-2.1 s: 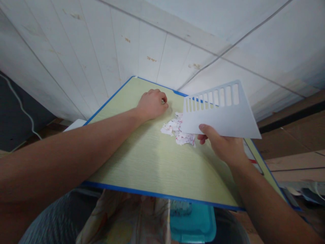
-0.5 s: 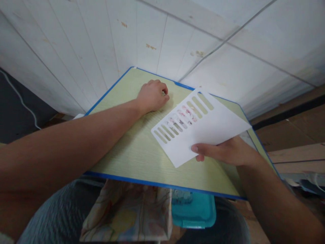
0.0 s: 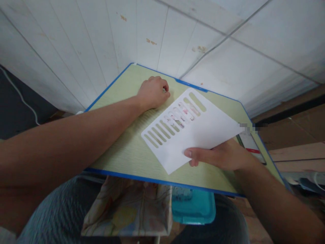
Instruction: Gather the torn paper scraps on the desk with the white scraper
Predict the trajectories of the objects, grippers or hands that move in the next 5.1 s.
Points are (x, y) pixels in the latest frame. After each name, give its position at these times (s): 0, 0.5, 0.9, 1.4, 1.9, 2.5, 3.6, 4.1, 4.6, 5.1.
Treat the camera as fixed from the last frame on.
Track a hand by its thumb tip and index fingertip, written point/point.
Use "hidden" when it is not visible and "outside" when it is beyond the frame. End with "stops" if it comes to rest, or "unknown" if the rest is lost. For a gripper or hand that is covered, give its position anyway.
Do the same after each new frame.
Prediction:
white slotted plastic scraper: (187, 130) (184, 132) (194, 122) (207, 106) (208, 111) (208, 110) (240, 139) (232, 143) (242, 145) (240, 150)
pile of torn paper scraps: (181, 116) (181, 116) (181, 116) (176, 123) (176, 113) (176, 116) (184, 116) stops
left hand: (168, 94)/(167, 94) (170, 95)/(168, 93) (168, 95)/(167, 94) (161, 91)/(163, 87) (161, 92)/(162, 89) (161, 91)/(162, 89) (160, 90)/(160, 87) (157, 90)/(158, 88) stops
right hand: (178, 155)/(195, 163) (172, 159)/(187, 169) (178, 142)/(191, 157) (184, 119)/(189, 134) (187, 127)/(198, 143) (190, 123)/(200, 140) (214, 142)/(211, 158) (216, 144)/(211, 158) (221, 143)/(214, 154) (224, 149)/(218, 166)

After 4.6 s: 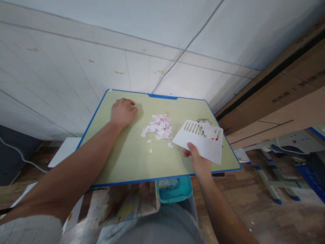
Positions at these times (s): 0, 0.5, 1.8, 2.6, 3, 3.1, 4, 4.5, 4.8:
white slotted plastic scraper: (200, 140) (199, 144) (203, 153) (203, 154) (201, 155) (202, 153) (199, 155) (199, 150) (198, 151)
left hand: (135, 109)/(136, 105) (135, 109)/(135, 105) (132, 108)/(131, 103) (121, 116)/(115, 111) (121, 116)/(115, 111) (121, 117)/(115, 111) (119, 114)/(113, 109) stops
right hand: (187, 142)/(185, 150) (189, 146)/(189, 159) (191, 158)/(196, 170) (192, 161)/(197, 169) (191, 163)/(197, 168) (192, 161)/(197, 168) (186, 158)/(187, 165) (188, 156)/(190, 165) (187, 158)/(190, 166)

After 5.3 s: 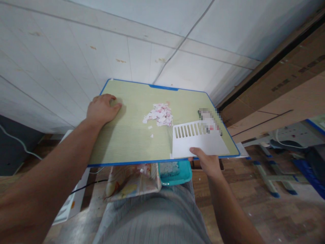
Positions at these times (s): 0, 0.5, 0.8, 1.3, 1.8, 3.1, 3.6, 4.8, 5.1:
white slotted plastic scraper: (198, 139) (198, 138) (197, 138) (198, 138) (198, 137) (200, 136) (200, 135) (183, 124) (194, 132)
right hand: (189, 147)/(193, 154) (188, 145)/(192, 154) (188, 145)/(192, 154) (188, 144)/(192, 154) (188, 144)/(192, 154) (189, 144)/(194, 152) (191, 142)/(195, 151) (174, 132)/(177, 144) (183, 140)/(187, 149)

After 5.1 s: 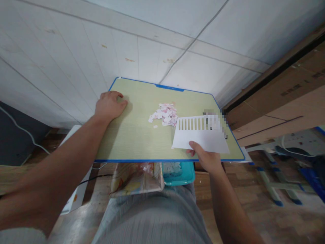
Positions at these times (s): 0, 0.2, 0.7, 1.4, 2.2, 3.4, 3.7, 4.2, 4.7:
white slotted plastic scraper: (200, 134) (203, 137) (207, 138) (213, 136) (209, 138) (207, 140) (210, 136) (191, 121) (183, 103)
left hand: (126, 101)/(123, 97) (126, 101)/(122, 97) (126, 101)/(122, 97) (126, 101)/(122, 97) (126, 101)/(122, 97) (125, 101)/(122, 98) (123, 100)/(123, 98) (169, 114)/(164, 104) (162, 102)/(158, 98)
right hand: (188, 140)/(192, 150) (191, 143)/(196, 153) (196, 142)/(198, 154) (199, 141)/(200, 149) (198, 145)/(203, 156) (199, 147)/(203, 153) (198, 139)/(201, 148) (181, 131)/(180, 133) (169, 113)/(169, 109)

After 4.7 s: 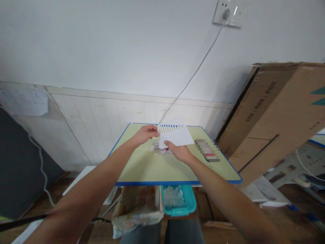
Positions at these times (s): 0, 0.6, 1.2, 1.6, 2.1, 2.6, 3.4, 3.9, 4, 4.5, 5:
white slotted plastic scraper: (174, 134) (175, 132) (168, 132) (178, 138) (174, 142) (195, 157) (195, 159) (196, 157) (198, 156) (192, 137) (191, 142)
pile of torn paper scraps: (162, 148) (162, 148) (167, 146) (168, 143) stops
left hand: (159, 134)/(157, 133) (147, 134)/(149, 133) (146, 133)/(147, 132) (147, 134)/(148, 133) stops
right hand: (164, 140)/(165, 138) (165, 139)/(168, 147) (164, 139)/(167, 140) (168, 145)/(170, 152) (166, 152)/(171, 162) (184, 167)/(189, 175) (185, 169)/(191, 178) (186, 167)/(192, 177) (189, 164)/(194, 176) (181, 145)/(182, 152) (180, 148)/(182, 158)

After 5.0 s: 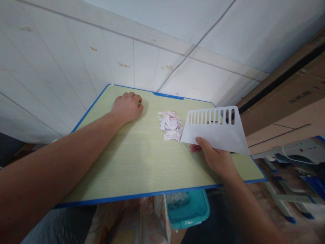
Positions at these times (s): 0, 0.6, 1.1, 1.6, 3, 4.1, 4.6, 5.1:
white slotted plastic scraper: (214, 129) (222, 139) (221, 141) (216, 142) (208, 150) (224, 139) (212, 130) (216, 134)
left hand: (141, 105)/(141, 103) (141, 105)/(141, 103) (142, 107)/(141, 102) (150, 108)/(143, 101) stops
right hand: (194, 136)/(194, 150) (200, 144)/(198, 154) (200, 147)/(200, 161) (197, 154)/(198, 169) (194, 165)/(202, 178) (201, 142)/(202, 149) (190, 137)/(191, 148) (195, 140)/(194, 152)

